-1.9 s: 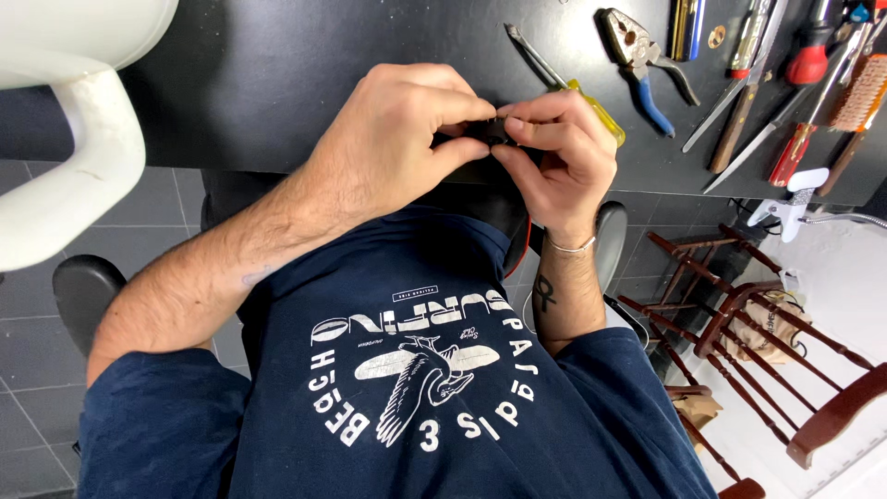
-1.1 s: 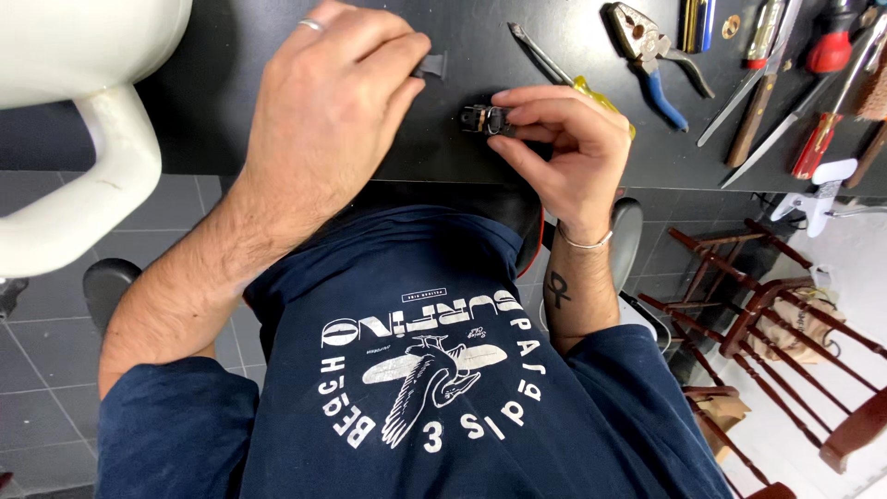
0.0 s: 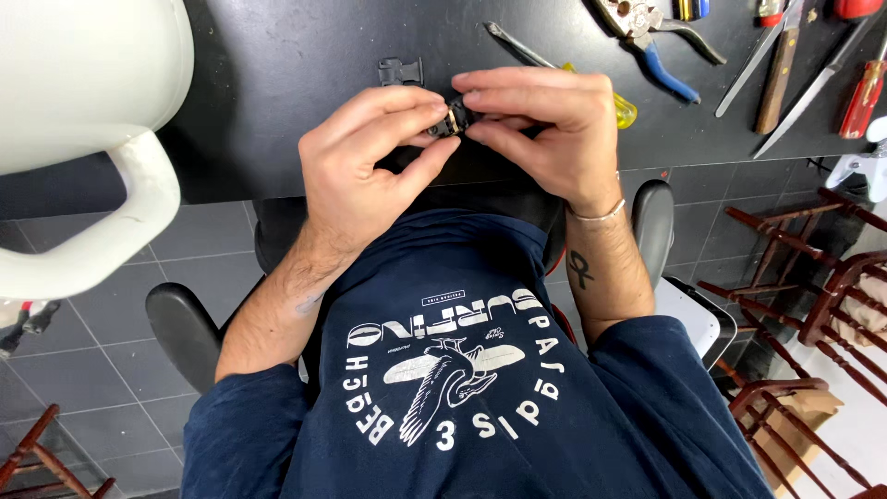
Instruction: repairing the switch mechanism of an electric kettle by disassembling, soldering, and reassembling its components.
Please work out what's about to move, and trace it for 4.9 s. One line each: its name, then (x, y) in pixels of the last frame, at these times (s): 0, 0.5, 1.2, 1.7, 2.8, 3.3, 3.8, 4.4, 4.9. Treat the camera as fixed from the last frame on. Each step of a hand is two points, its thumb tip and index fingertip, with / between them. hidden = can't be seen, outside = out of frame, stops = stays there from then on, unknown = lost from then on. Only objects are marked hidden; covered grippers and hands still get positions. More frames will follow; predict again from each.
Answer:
black kettle switch mechanism: (452, 118) (440, 101) (442, 97) (440, 97) (421, 91) (434, 95) (460, 113) stops
small wire spring clip: hidden hidden (461, 87) (465, 89) (470, 79) (475, 22) stops
left hand: (452, 130)/(441, 109) (446, 115)/(428, 101) (438, 109)/(431, 104) (440, 112)/(427, 108) (411, 112)/(390, 109) (441, 120)/(415, 124) (456, 123)/(450, 108) (450, 122)/(447, 97) (441, 120)/(441, 108)
right hand: (466, 118)/(467, 104) (468, 102)/(474, 62) (474, 88)/(463, 89) (479, 83)/(471, 91) (484, 68)/(484, 74) (486, 120)/(485, 104) (461, 128)/(459, 95) (464, 125)/(472, 78) (461, 121)/(463, 89)

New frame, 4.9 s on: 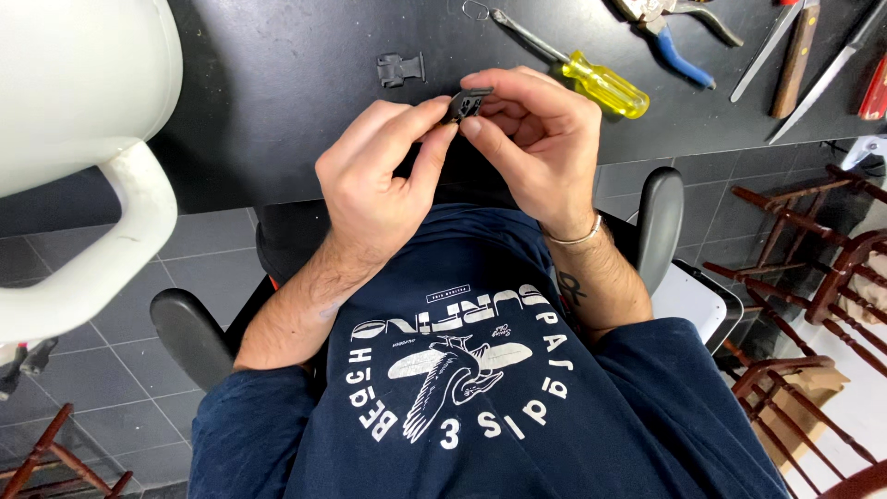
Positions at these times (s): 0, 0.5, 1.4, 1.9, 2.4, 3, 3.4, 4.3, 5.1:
left hand: (444, 118)/(444, 106) (443, 114)/(443, 98) (446, 108)/(441, 88) (439, 112)/(443, 88) (438, 107)/(441, 99) (438, 114)/(438, 95) (434, 114)/(434, 103) (436, 112)/(437, 101) (435, 105)/(438, 90)

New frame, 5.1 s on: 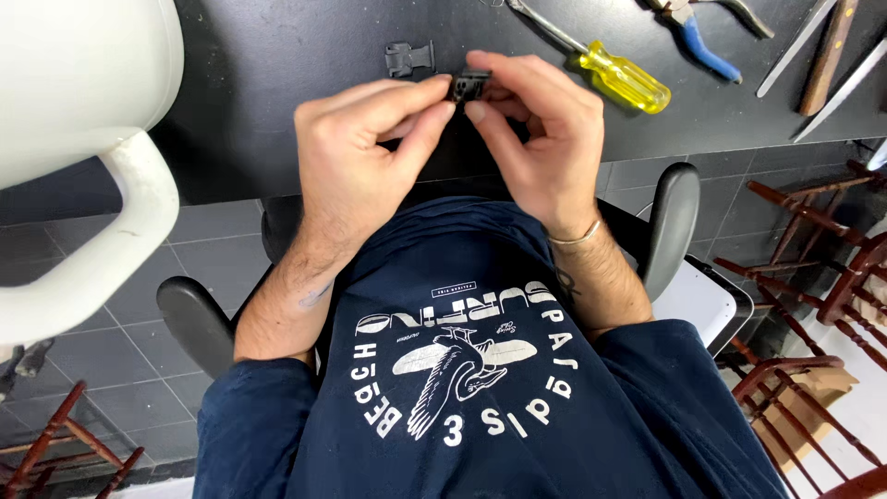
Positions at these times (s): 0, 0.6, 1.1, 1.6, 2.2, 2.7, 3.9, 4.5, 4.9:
black kettle switch mechanism: (468, 86) (461, 89) (458, 90) (462, 84) (517, 136) (533, 228) (482, 96) stops
left hand: (446, 99)/(449, 84) (446, 100)/(449, 73) (439, 98)/(442, 73) (447, 108)/(449, 65) (485, 132)/(484, 124) (492, 275)/(495, 278) (469, 129)/(459, 94) (473, 127)/(463, 85) (469, 128)/(459, 86)
right hand: (474, 97)/(469, 61) (461, 119)/(480, 76) (460, 120)/(476, 70) (452, 124)/(483, 64) (494, 136)/(553, 133) (567, 224)/(573, 232) (467, 149)/(506, 86) (479, 128)/(499, 78) (477, 130)/(497, 80)

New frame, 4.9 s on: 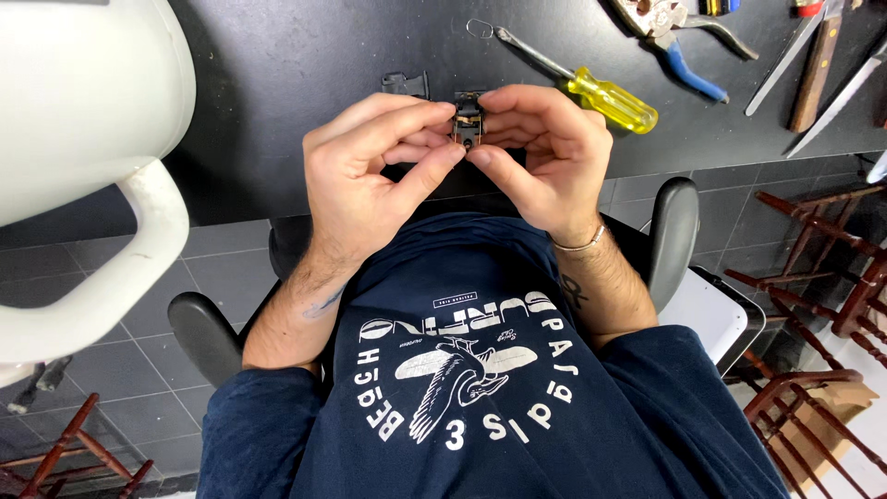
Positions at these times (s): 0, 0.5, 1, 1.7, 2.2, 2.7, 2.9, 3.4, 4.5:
left hand: (459, 147)/(448, 109) (464, 152)/(447, 110) (458, 146)/(447, 111) (448, 130)/(434, 83) (448, 132)/(447, 115) (449, 136)/(450, 129) (447, 134)/(451, 128) (447, 127)/(452, 122) (448, 136)/(448, 120)
right hand: (467, 149)/(486, 102) (469, 144)/(490, 106) (471, 144)/(491, 109) (462, 150)/(485, 115) (464, 131)/(469, 112) (461, 134)/(464, 123) (465, 133)/(466, 122) (471, 126)/(467, 112) (466, 143)/(478, 126)

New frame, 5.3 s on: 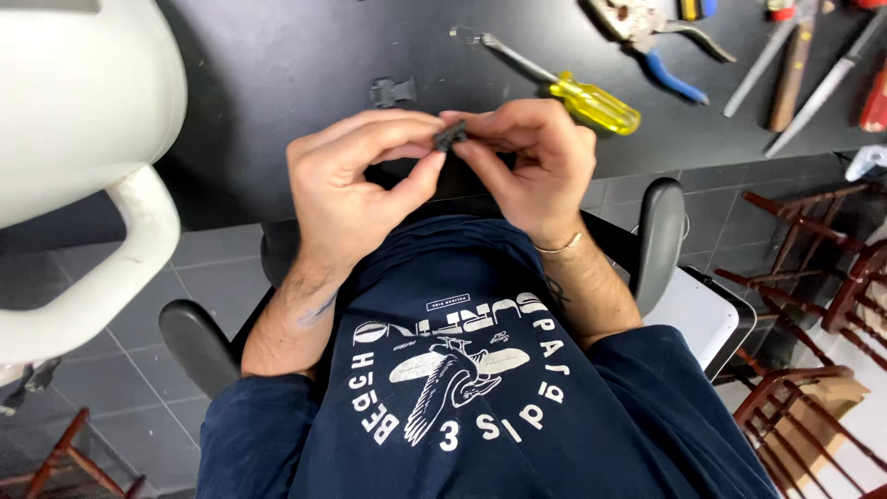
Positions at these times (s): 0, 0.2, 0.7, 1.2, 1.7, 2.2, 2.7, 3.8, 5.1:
black kettle switch mechanism: (449, 136) (455, 132) (432, 99) (431, 89) (435, 96) (434, 96) (436, 100) (452, 104) (461, 116)
yellow-handled screwdriver: (564, 87) (564, 87) (568, 88) (512, 180) (573, 138) (590, 100) (583, 104) stops
clear tester screwdriver with red cap: (782, 7) (782, 7) (782, 7) (782, 7) (782, 7) (782, 7) (782, 7) (706, 153) (521, 100)
left hand: (443, 146)/(442, 130) (446, 148)/(433, 112) (429, 117)/(411, 74) (428, 106)/(406, 60) (433, 113)/(420, 86) (427, 110)/(406, 71) (431, 109)/(413, 77) (442, 120)/(444, 76) (439, 128)/(458, 99)
right hand: (454, 143)/(491, 127) (484, 139)/(502, 125) (579, 95)/(584, 71) (527, 185)/(519, 168) (579, 144)/(593, 140) (610, 103)/(623, 100) outside (697, 167)/(720, 133) (508, 89)/(515, 84)

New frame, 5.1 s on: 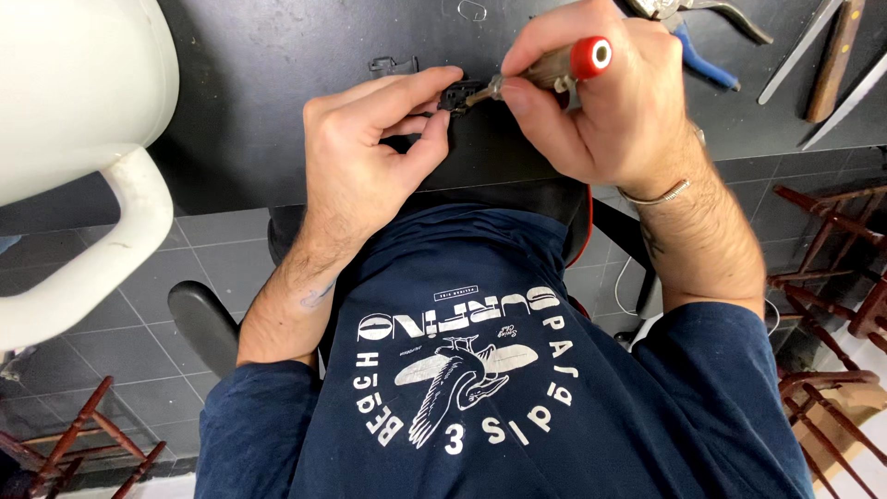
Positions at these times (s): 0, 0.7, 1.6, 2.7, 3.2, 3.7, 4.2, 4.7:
black kettle switch mechanism: (460, 97) (452, 98) (454, 93) (446, 83) (438, 80) (440, 93) (444, 106) (450, 110)
clear tester screwdriver with red cap: (527, 80) (526, 69) (535, 58) (601, 145) (545, 173) (526, 175) (511, 188) (508, 189)
left hand: (438, 109)/(456, 77) (429, 110)/(454, 80) (437, 108)/(454, 70) (447, 118)/(431, 50) (438, 117)/(423, 55) (438, 109)/(441, 50) (456, 117)/(450, 65) (452, 118)/(460, 73)
right hand: (512, 68)/(519, 61) (523, 56)/(521, 52) (526, 49)/(526, 41) (632, 147)/(636, 139) (555, 200)/(557, 186) (538, 202)/(534, 187) (509, 223)/(513, 209) (505, 221)/(508, 203)

